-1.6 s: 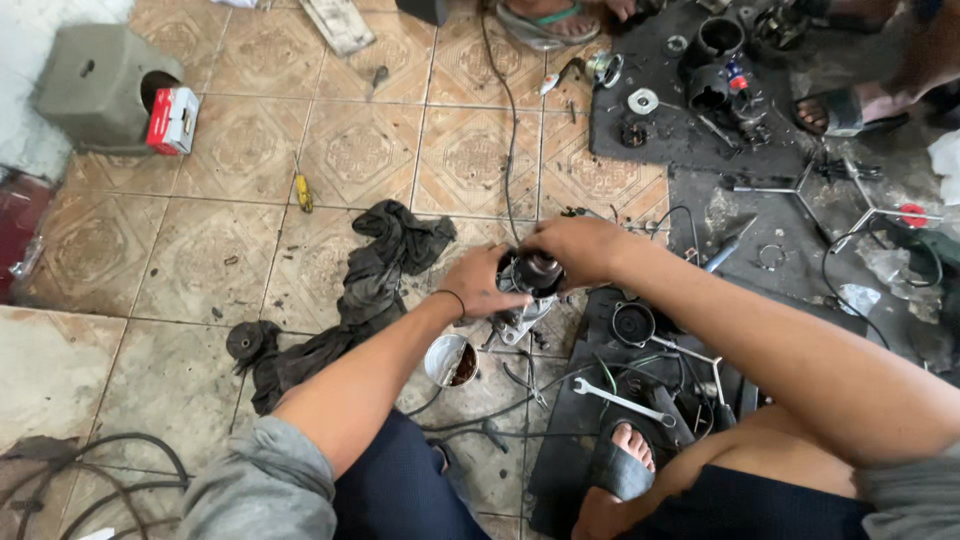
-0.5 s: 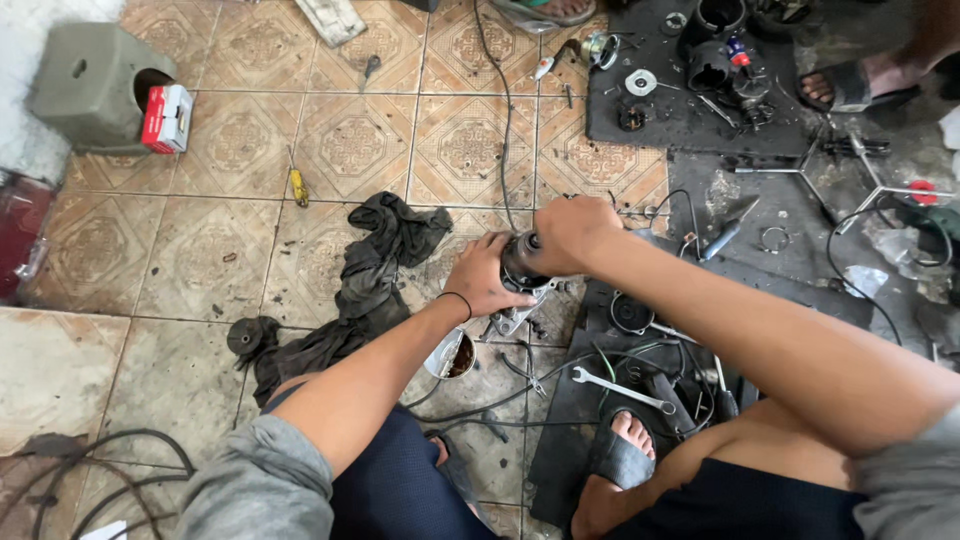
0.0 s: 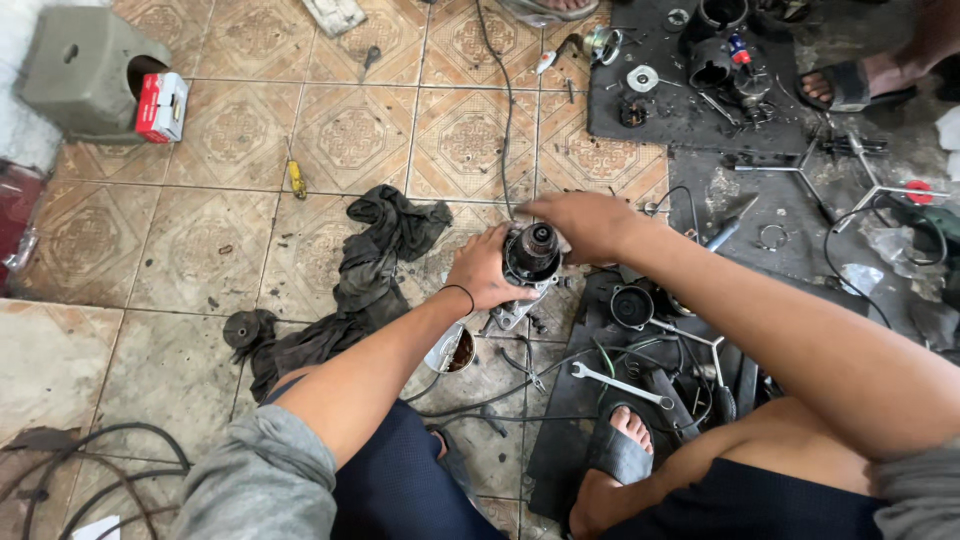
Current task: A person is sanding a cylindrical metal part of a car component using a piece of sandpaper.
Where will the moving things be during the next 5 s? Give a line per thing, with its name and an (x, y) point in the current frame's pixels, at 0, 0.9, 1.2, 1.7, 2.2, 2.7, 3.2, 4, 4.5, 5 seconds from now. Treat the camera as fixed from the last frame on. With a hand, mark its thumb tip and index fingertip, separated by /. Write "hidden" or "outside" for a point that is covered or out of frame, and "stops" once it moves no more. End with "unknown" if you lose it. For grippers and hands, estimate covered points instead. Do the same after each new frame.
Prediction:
silver cast starter motor housing: (521, 291) (520, 295) (519, 291) (523, 289) (520, 292) (521, 292) (519, 288) (528, 277) (514, 278) (495, 280)
black cylindrical motor body with perforated brush plate: hidden hidden hidden (699, 285) (699, 285) (699, 285) (699, 285) (694, 290) (719, 267) (622, 155)
left hand: (536, 296)/(511, 227) (537, 297)/(513, 224) (536, 297)/(513, 226) (538, 297)/(512, 224) (537, 296)/(512, 221) (539, 296)/(516, 222) (541, 296)/(519, 229) (524, 307)/(510, 238) (490, 316)/(488, 241) (477, 185)/(484, 163)
right hand: (556, 268)/(528, 222) (541, 270)/(525, 216) (535, 281)/(537, 223) (529, 276)/(538, 229) (525, 279)/(526, 201) (523, 271)/(538, 215) (530, 282)/(536, 201) (668, 313)/(710, 290) (680, 293)/(726, 266) (628, 229)/(633, 119)

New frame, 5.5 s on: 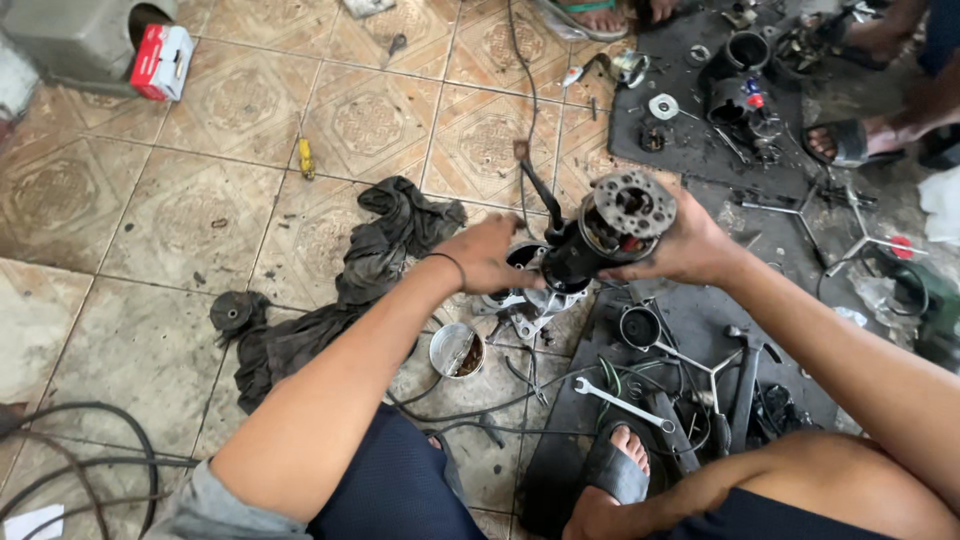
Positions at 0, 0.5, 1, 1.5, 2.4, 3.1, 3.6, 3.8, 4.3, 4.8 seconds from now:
black cylindrical motor body with perforated brush plate: (612, 226) (593, 245) (592, 244) (605, 239) (644, 249) (662, 258) (647, 259) (648, 267) (645, 266) (615, 253)
left hand: (543, 281)/(521, 228) (504, 324)/(499, 242) (562, 234)/(565, 211) (594, 243)/(579, 215) (607, 285)/(605, 217) (606, 293)/(608, 216) (600, 245)/(601, 216) (601, 244)/(595, 213) (597, 239)/(591, 210) (580, 247)/(574, 221)
right hand: (601, 280)/(607, 191) (583, 286)/(588, 225) (604, 256)/(603, 209) (590, 243)/(605, 224) (802, 353)/(802, 351) (855, 340)/(856, 337) (911, 399)/(918, 396) (913, 408)/(920, 406) (894, 354)/(952, 299) (746, 341)/(746, 321)

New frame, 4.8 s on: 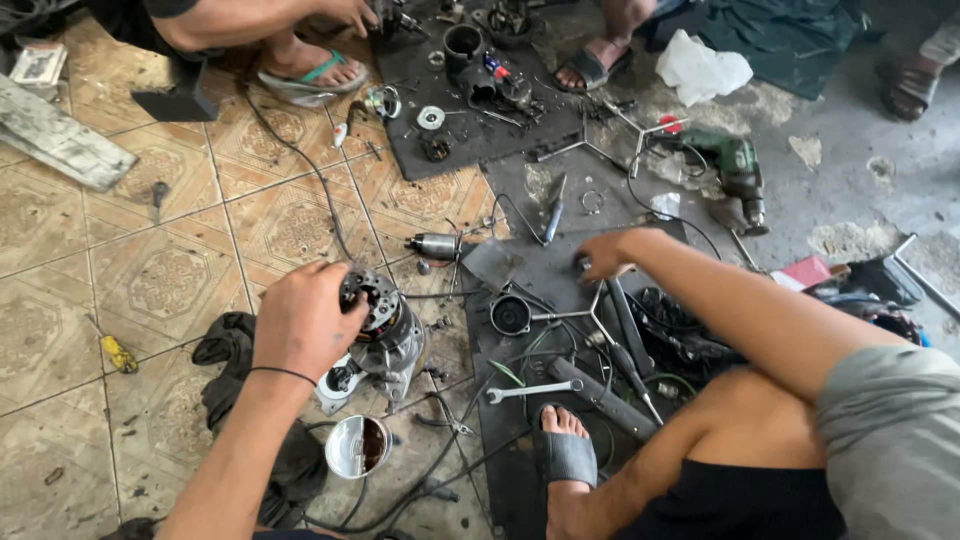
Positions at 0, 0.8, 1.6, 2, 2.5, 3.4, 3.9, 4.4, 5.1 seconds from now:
black cylindrical motor body with perforated brush plate: (370, 305) (370, 304) (364, 307) (363, 301) (350, 301) (353, 295) (349, 298) (349, 301) (360, 303)
small dark-handled pliers: (449, 418) (449, 418) (453, 422) (470, 307) (402, 286) (382, 288) stops
left hand: (368, 303)/(352, 283) (361, 298)/(346, 273) (370, 303)/(342, 270) (380, 342)/(340, 274) (390, 333)/(344, 279) (390, 318)/(350, 278) (379, 312)/(342, 268) (376, 313)/(338, 267) (392, 316)/(351, 269)
right hand: (577, 280)/(575, 261) (504, 363)/(512, 353) (462, 412)/(461, 415) (474, 330)/(473, 325) (407, 315)/(424, 305) (397, 299)/(411, 301) (396, 300)/(405, 300) (389, 298)/(398, 291) (394, 293)/(403, 286)

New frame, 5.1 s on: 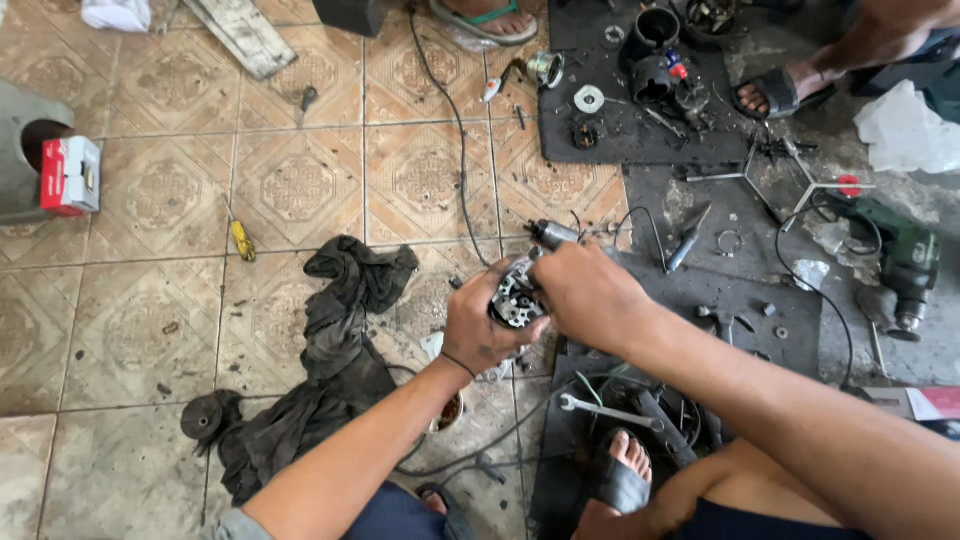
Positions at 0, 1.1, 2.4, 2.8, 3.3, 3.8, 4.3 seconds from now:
small dark-handled pliers: (535, 285) (556, 282) (557, 258) (578, 275) (536, 285) (535, 284) (668, 259)
left hand: (549, 323)/(518, 259) (553, 321)/(514, 259) (545, 328)/(517, 261) (533, 337)/(530, 261) (525, 338)/(526, 286) (541, 330)/(534, 272) (540, 331)/(541, 264)
right hand: (547, 294)/(556, 290) (549, 293)/(559, 287) (557, 283)/(567, 264) (579, 294)/(558, 279) (556, 297)/(562, 289) (555, 297)/(560, 293) (659, 278)/(647, 279)

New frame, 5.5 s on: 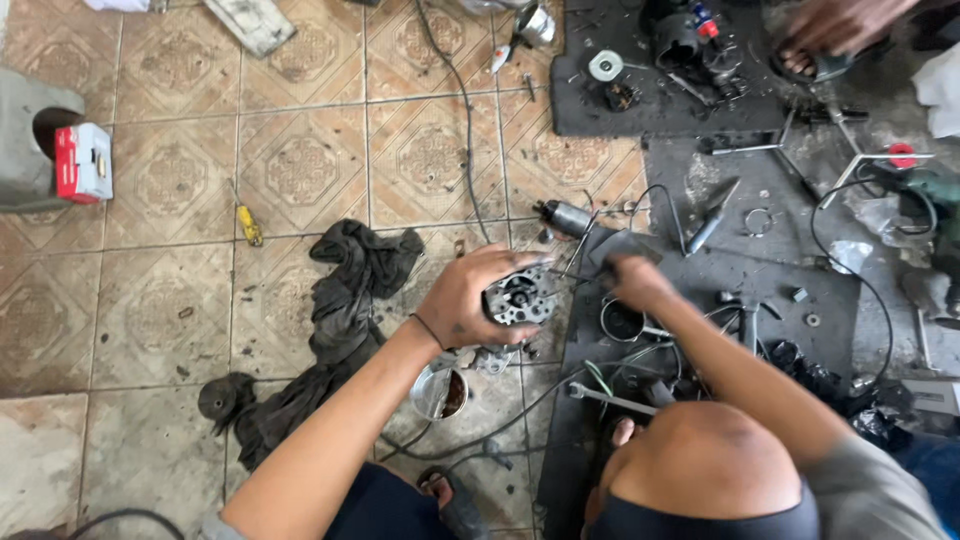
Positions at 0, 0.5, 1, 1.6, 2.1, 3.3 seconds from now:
small dark-handled pliers: (603, 270) (577, 294) (540, 290) (526, 289) (513, 290) hidden
left hand: (542, 339)/(542, 261) (543, 339)/(545, 264) (544, 339)/(543, 265) (544, 335)/(538, 276) (545, 334)/(528, 282) (538, 339)/(531, 284)
right hand: (607, 280)/(610, 269) (579, 307)/(585, 301) (556, 299)/(571, 299) (553, 299)/(565, 300) (547, 295)/(553, 302) (557, 267)/(558, 279)

